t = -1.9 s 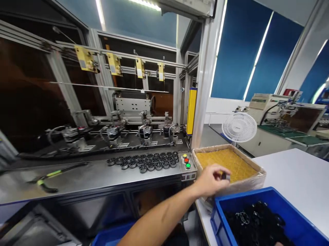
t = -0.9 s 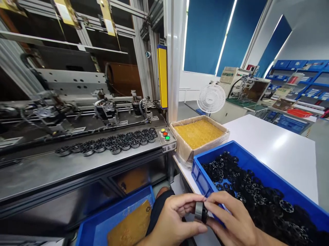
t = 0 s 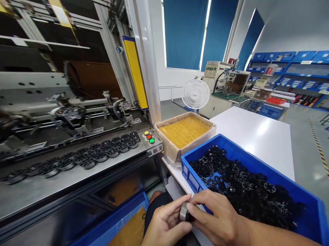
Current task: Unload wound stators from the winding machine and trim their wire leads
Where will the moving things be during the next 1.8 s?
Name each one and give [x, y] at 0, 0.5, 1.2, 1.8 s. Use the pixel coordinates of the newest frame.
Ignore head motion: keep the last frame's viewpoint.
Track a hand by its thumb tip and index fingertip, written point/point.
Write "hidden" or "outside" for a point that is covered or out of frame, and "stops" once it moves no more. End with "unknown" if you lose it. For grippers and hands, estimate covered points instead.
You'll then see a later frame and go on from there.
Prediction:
silver metal stator core: [184, 211] [176, 192] [176, 203] [184, 212]
black plastic end cap: [189, 214] [174, 196] [171, 203] [180, 212]
black plastic end cap: hidden hidden [204, 177] [190, 213]
left hand: [191, 227]/[192, 197] [180, 197]/[182, 184] [185, 221]/[180, 188] [196, 240]/[190, 198]
right hand: [194, 221]/[186, 212] [210, 170]/[210, 166] [205, 175]/[199, 171] [200, 215]/[189, 208]

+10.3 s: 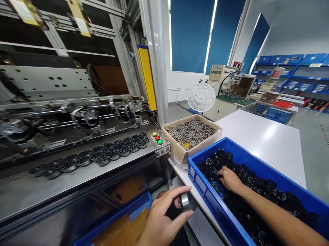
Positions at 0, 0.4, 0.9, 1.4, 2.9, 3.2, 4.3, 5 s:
silver metal stator core: [185, 202] [185, 204] [193, 213] [191, 214] [195, 215] [194, 216] hidden hidden
black plastic end cap: [180, 203] [180, 204] [189, 213] [187, 213] hidden hidden hidden hidden
black plastic end cap: hidden [206, 194] [198, 215] [197, 215] [199, 219] [199, 220] hidden hidden
left hand: [190, 211]/[190, 189] [193, 223]/[193, 192] [204, 239]/[200, 201] [203, 242]/[198, 201] [197, 234]/[201, 197] [199, 233]/[206, 200] [107, 158]/[107, 152] [188, 138]/[185, 134]
right hand: [217, 177]/[218, 175] [210, 187]/[206, 186] [208, 215]/[197, 209] [207, 216]/[197, 210] [200, 218]/[193, 194] [196, 220]/[193, 204] [219, 190]/[216, 183] unknown

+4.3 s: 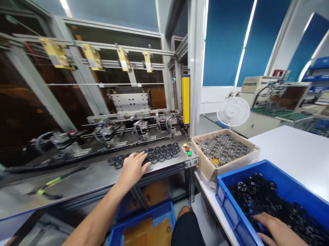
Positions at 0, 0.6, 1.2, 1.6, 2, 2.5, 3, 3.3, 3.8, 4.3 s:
silver metal stator core: hidden hidden [202, 213] outside outside outside [224, 240] [215, 220] [216, 241] [199, 221]
black plastic end cap: hidden hidden [251, 210] outside outside outside [230, 245] [217, 226] [211, 240] [194, 221]
left hand: [151, 161]/[152, 155] [218, 155]/[215, 150] [206, 232]/[207, 205] outside/[232, 243] outside/[233, 239] outside/[231, 237] outside/[233, 228] [218, 224]/[220, 210] outside/[228, 228] outside/[207, 211]

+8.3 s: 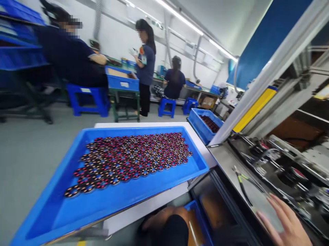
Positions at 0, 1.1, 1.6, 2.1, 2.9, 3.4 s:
green and black pliers: [241, 180] hidden [261, 178] [248, 146] [247, 147] [284, 163]

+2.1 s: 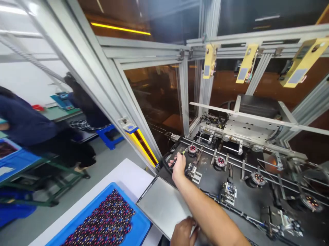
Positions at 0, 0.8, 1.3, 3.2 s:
green and black pliers: [181, 155] [183, 155] [198, 177] [236, 229]
right hand: [178, 151]/[177, 152] [180, 150]/[178, 151] [197, 180]/[195, 172] outside/[226, 217]

